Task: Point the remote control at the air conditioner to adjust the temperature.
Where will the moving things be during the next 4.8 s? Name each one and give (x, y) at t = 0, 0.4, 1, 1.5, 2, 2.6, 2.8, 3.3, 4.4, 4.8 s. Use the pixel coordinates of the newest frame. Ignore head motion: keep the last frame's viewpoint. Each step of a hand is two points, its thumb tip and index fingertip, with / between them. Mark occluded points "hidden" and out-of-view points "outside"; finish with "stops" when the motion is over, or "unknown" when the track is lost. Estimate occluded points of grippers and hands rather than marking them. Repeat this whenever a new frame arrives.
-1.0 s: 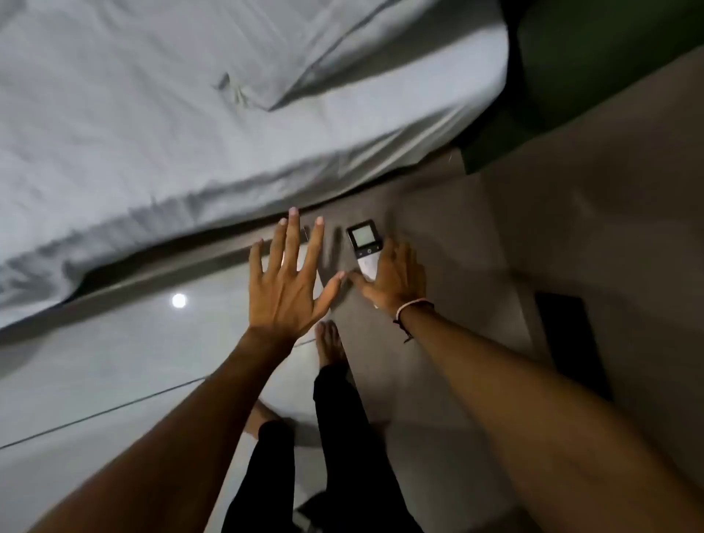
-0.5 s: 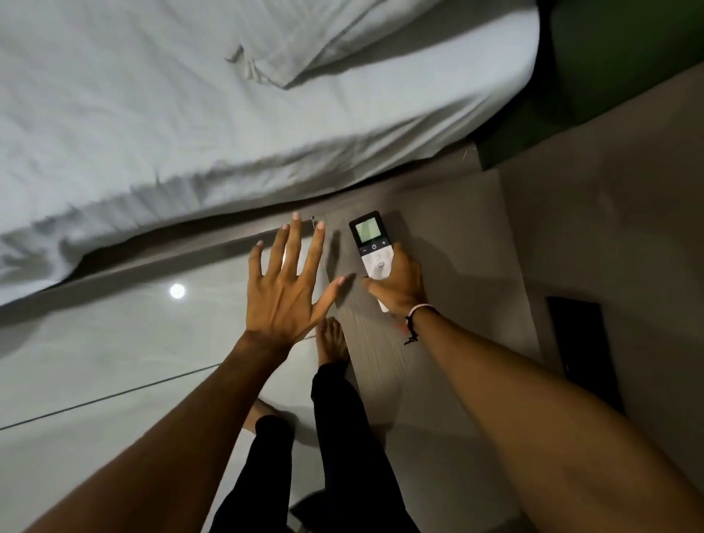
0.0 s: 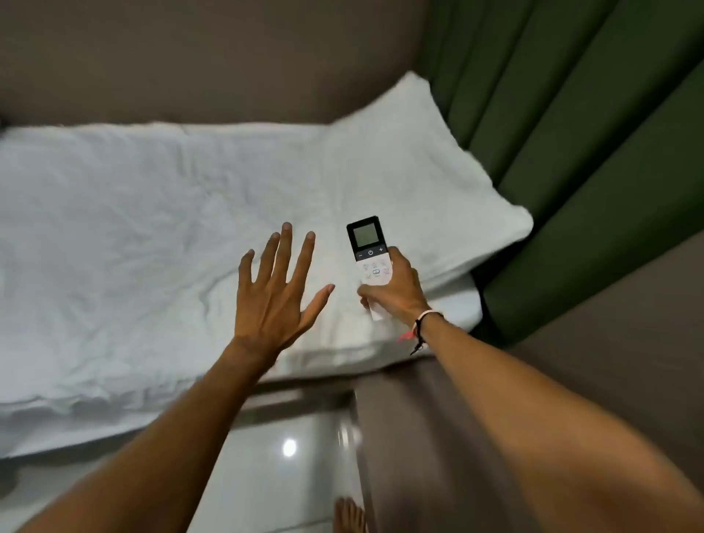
white and black remote control: (374, 267) outside hidden hidden hidden hidden hidden hidden hidden hidden
left hand: (326, 284)/(306, 236) outside unknown
right hand: (362, 295)/(374, 270) outside unknown

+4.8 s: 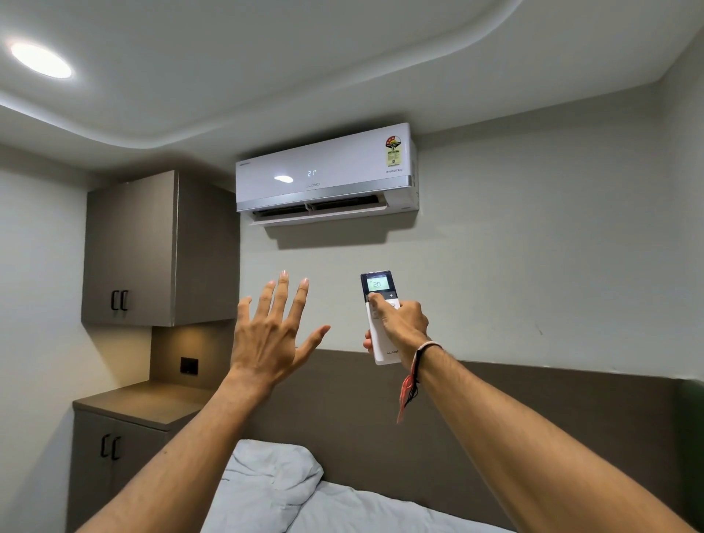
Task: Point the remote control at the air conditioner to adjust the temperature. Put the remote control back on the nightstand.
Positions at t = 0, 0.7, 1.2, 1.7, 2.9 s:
white and black remote control: (382, 318) (385, 321) (409, 324) (480, 384) outside
left hand: (326, 323)/(300, 291) (326, 327)/(300, 294) (343, 336)/(318, 301) (410, 390)/(385, 356) outside
right hand: (369, 296)/(377, 315) (361, 303)/(376, 320) (386, 326)/(412, 317) (457, 376)/(475, 382) outside

